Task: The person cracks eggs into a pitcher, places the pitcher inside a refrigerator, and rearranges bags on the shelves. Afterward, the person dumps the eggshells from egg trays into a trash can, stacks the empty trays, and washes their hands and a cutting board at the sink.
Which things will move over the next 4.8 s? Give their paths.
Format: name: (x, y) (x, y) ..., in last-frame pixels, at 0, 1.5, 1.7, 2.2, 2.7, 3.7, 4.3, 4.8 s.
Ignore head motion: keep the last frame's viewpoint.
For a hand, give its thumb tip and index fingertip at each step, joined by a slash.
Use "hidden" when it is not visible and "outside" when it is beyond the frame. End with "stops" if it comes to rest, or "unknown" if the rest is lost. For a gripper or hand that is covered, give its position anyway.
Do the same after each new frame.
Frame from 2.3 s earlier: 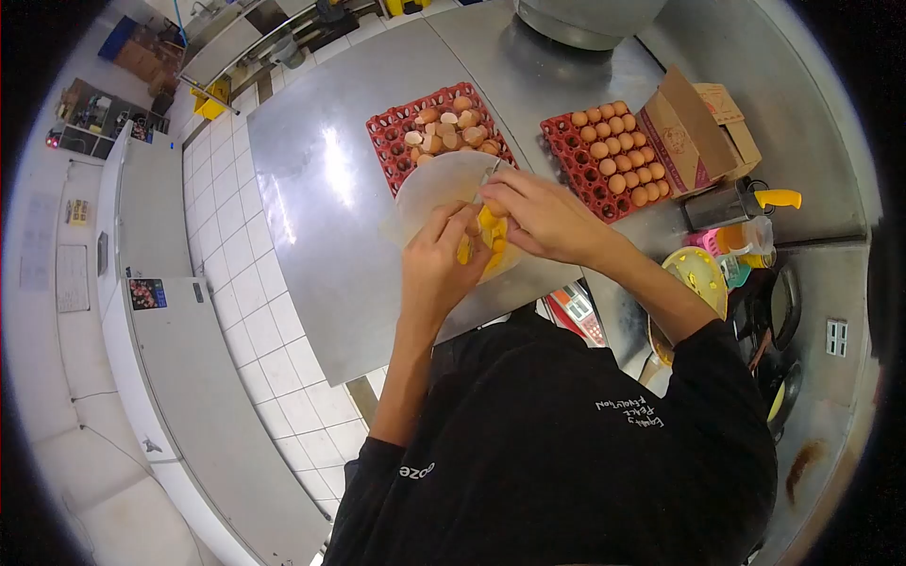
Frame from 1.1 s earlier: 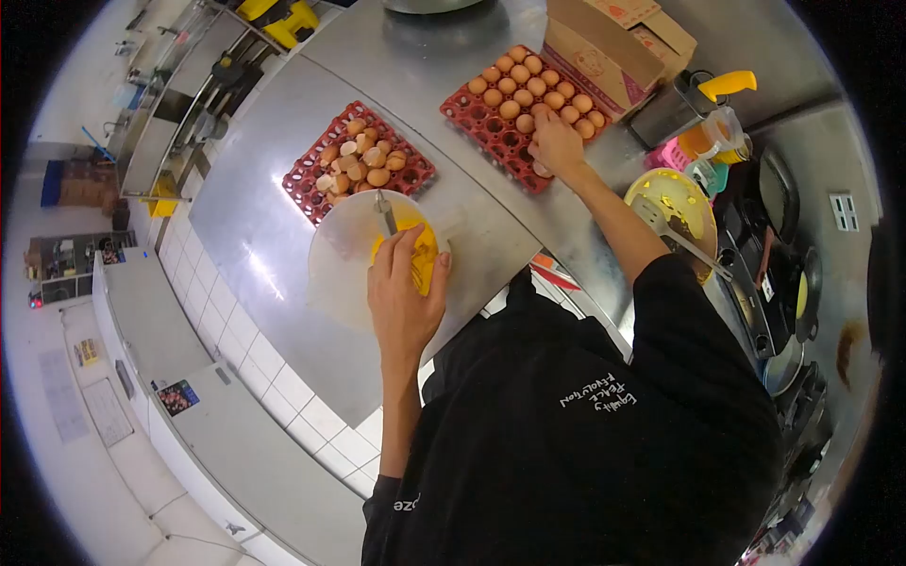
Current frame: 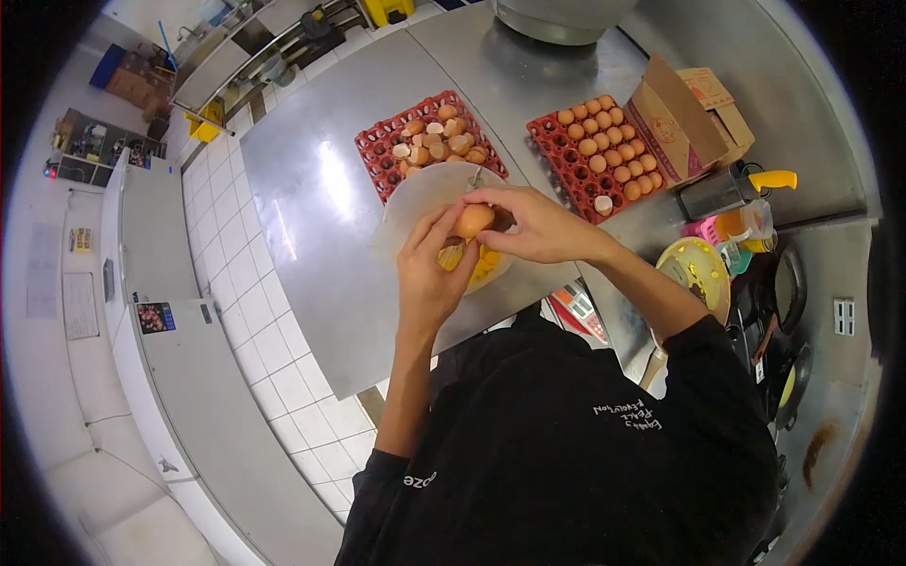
brown egg: (474, 219) (594, 187) stops
brown egg: (633, 191) (633, 188) (628, 181) (510, 218) (473, 228) (468, 221) (610, 179) (610, 179)
brown egg: (621, 174) (621, 174) (621, 174) (621, 174) (621, 174) (621, 174) (621, 174) (641, 167)
left hand: (474, 242)/(464, 201) (515, 245)/(500, 223) (512, 245)/(498, 225) (505, 248)/(486, 210) (479, 250)/(470, 210) (483, 236)/(460, 210) (513, 249)/(499, 216) (513, 244)/(499, 219)
right hand: (481, 240)/(471, 205) (629, 184)/(641, 177) (637, 173)/(629, 168) (504, 234)/(499, 198) (487, 243)/(468, 222) (493, 245)/(468, 205) (622, 174)/(630, 158) (632, 165)/(643, 161)

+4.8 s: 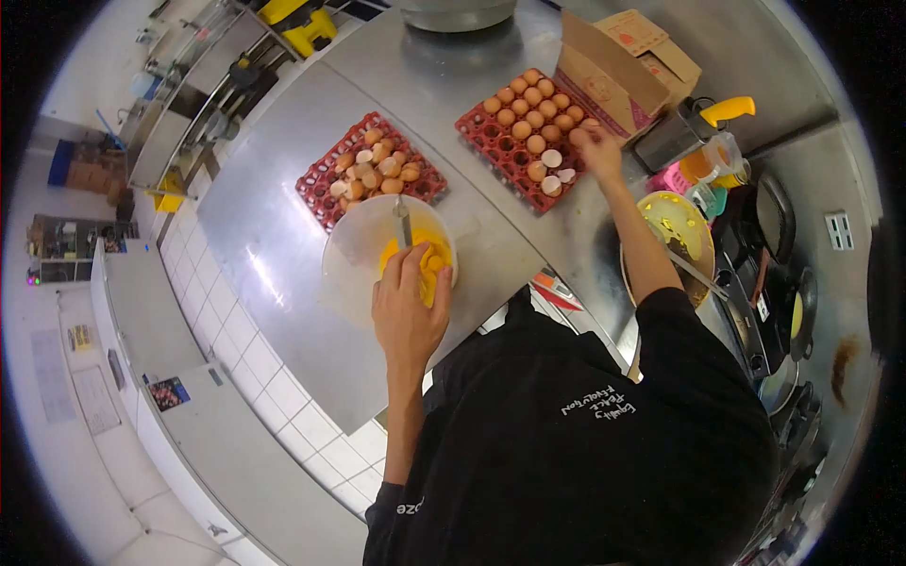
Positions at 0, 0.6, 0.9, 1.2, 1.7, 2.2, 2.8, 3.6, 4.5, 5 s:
brown egg: (579, 137) (438, 237) (406, 255) (387, 264) (435, 224) (554, 156) (554, 156) (554, 156) (554, 156) hidden
brown egg: (587, 155) (587, 155) (587, 155) (587, 155) (587, 155) (592, 148) (473, 198) (395, 260) (578, 156) (553, 157)
left hand: (445, 269)/(425, 247) (431, 272)/(408, 247) (411, 278)/(387, 247) (387, 285)/(369, 260) (413, 272)/(390, 247) (441, 272)/(423, 251) (435, 272)/(418, 254) (387, 287)/(369, 266) (437, 272)/(416, 249) (437, 270)/(422, 250)
right hand: (571, 136)/(583, 128) (437, 255)/(418, 232) (409, 272)/(394, 245) (408, 270)/(376, 252) (431, 255)/(413, 218) (589, 152)/(595, 135) (469, 211)/(452, 181) (401, 279)/(389, 257) (567, 158)/(580, 139) (613, 135)/(619, 132)

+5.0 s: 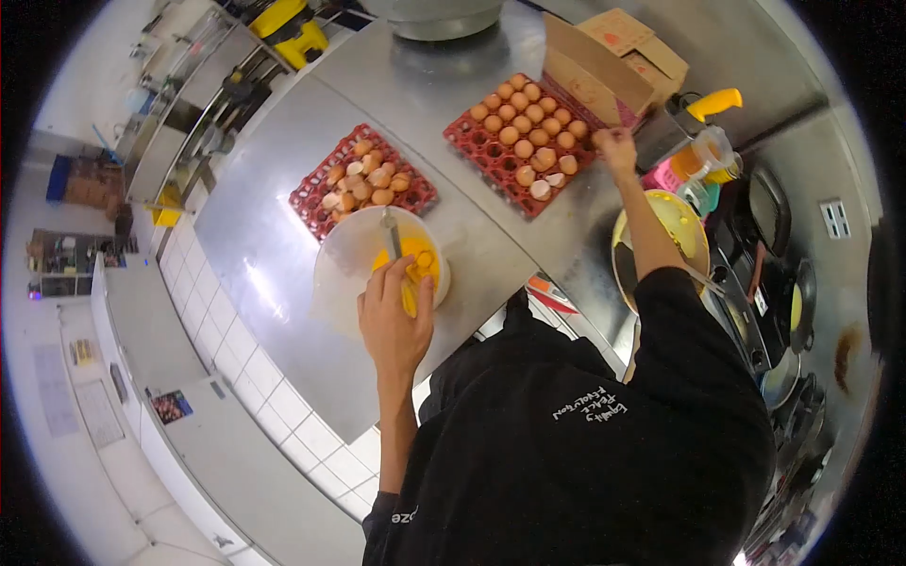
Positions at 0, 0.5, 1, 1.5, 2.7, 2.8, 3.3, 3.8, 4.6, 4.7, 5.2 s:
brown egg: (602, 137) (432, 248) (382, 283) (376, 274) hidden hidden (546, 182) stops
brown egg: (524, 149) (524, 149) (524, 149) (524, 149) (522, 147) (524, 144) (424, 246) (391, 265) (378, 278) (376, 277) (373, 270)
left hand: (424, 279)/(409, 261) (420, 278)/(402, 258) (393, 293)/(377, 271) (367, 290)/(352, 273) (431, 272)/(418, 254) (431, 273)/(418, 255) (428, 273)/(406, 249) (394, 284)/(371, 253) (382, 290)/(363, 266) (378, 292)/(358, 265) (376, 289)/(356, 270)
right hand: (600, 136)/(607, 132) (440, 259)/(416, 233) (385, 287)/(378, 283) (391, 287)/(359, 261) (519, 151)/(525, 137) (519, 147)/(522, 126) (433, 255)/(411, 226) (384, 277)/(375, 254) (366, 283)/(369, 283) (370, 285)/(370, 278) (391, 284)/(364, 256)

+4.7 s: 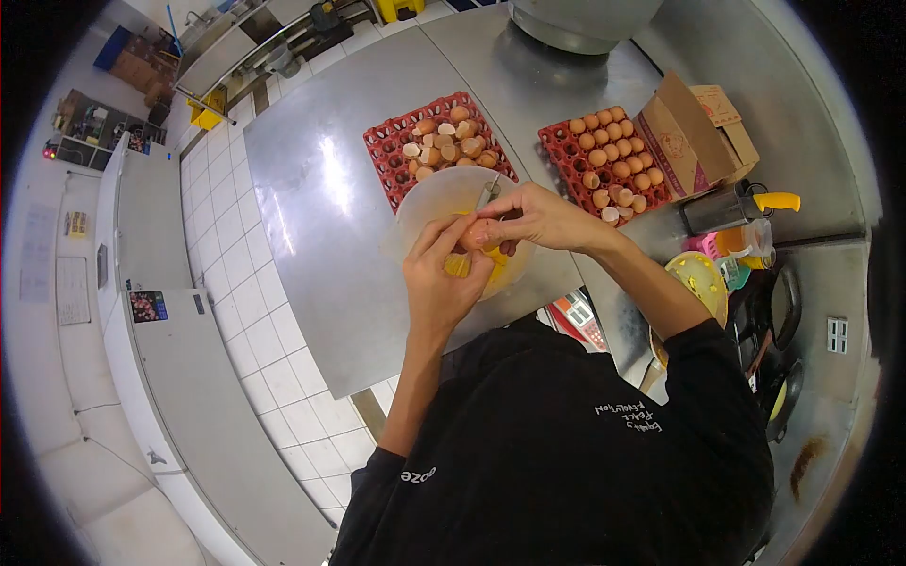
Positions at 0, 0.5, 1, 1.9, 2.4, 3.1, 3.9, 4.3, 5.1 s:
brown egg: (477, 233) (475, 226) (611, 171) (591, 179) stops
brown egg: (620, 170) (620, 170) (621, 164) (623, 151) (525, 217) (474, 218) (604, 180) stops
left hand: (478, 248)/(473, 214) (476, 245)/(464, 218) (523, 247)/(511, 219) (515, 246)/(502, 221) (509, 249)/(497, 214) (460, 246)/(464, 215) (528, 256)/(514, 223) (525, 252)/(511, 223) (527, 255)/(515, 235)
right hand: (480, 237)/(469, 232) (496, 245)/(481, 208) (608, 177)/(612, 152) (623, 150)/(617, 137) (533, 237)/(519, 198) (510, 229)/(487, 200) (634, 171)/(636, 155) (636, 157)/(640, 149) (627, 169)/(637, 144)

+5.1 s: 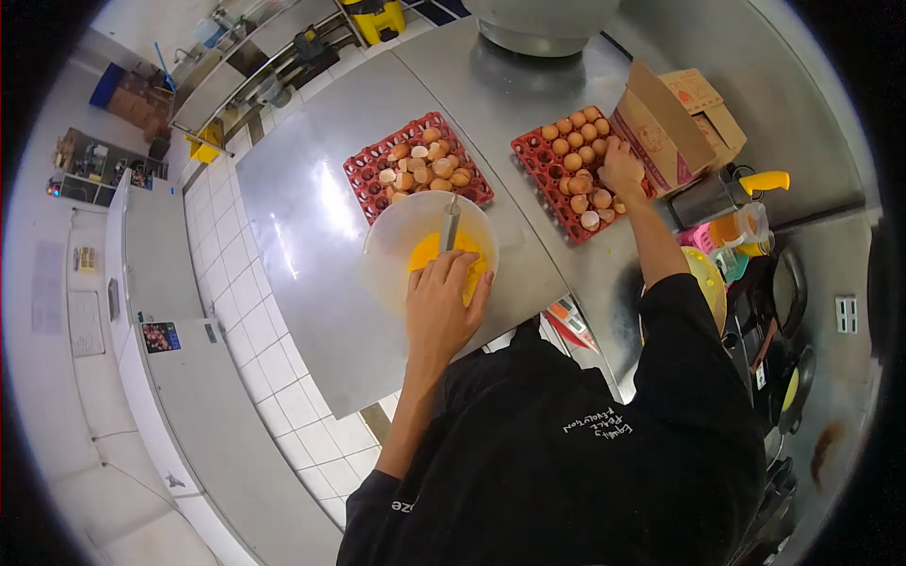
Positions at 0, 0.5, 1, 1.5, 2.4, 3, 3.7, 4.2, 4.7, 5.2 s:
brown egg: (609, 160) (497, 232) (456, 255) (449, 254) (596, 158) (597, 170) stops
brown egg: (612, 183) (612, 183) (612, 183) (612, 183) (620, 175) (623, 172) (465, 244) (436, 239) (573, 178) (622, 177)
left hand: (486, 275)/(474, 256) (484, 275)/(472, 253) (460, 279)/(447, 249) (435, 281)/(427, 254) (481, 266)/(466, 242) (484, 263)/(470, 241) (462, 265)/(442, 226) (419, 273)/(421, 248) (487, 265)/(472, 237) (490, 262)/(473, 238)
right hand: (606, 169)/(614, 143) (498, 245)/(485, 211) (449, 269)/(441, 259) (453, 276)/(439, 255) (574, 168)/(587, 147) (622, 161)/(620, 162) (466, 258)/(452, 226) (468, 247)/(454, 221) (559, 192)/(570, 166) (633, 165)/(644, 159)

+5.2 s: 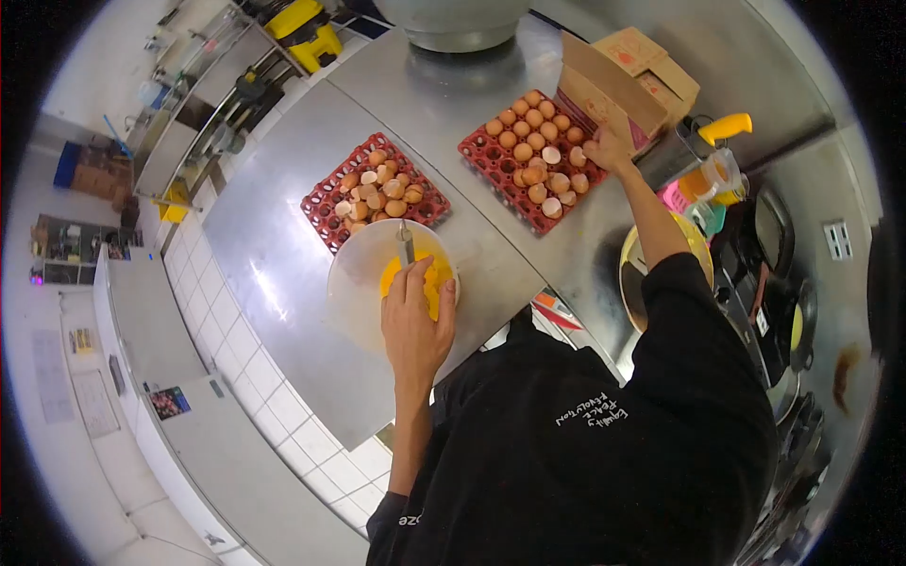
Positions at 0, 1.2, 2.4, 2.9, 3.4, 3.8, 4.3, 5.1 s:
brown egg: (592, 147) (403, 278) (556, 156) (548, 156) stops
brown egg: (575, 134) (575, 134) (575, 134) (576, 127) (443, 249) (412, 268) (395, 284) (403, 265)
left hand: (448, 282)/(427, 261) (410, 307)/(390, 274) (470, 280)/(441, 241) (462, 278)/(437, 245) (429, 277)/(407, 249) (419, 288)/(402, 258) (395, 303)/(382, 275) (399, 289)/(389, 244)
right hand: (586, 140)/(596, 132) (401, 299)/(404, 276) (555, 168)/(562, 148) (575, 120)/(584, 109) (461, 264)/(430, 248) (412, 263)/(406, 265) (404, 287)/(384, 278) (412, 281)/(392, 247)

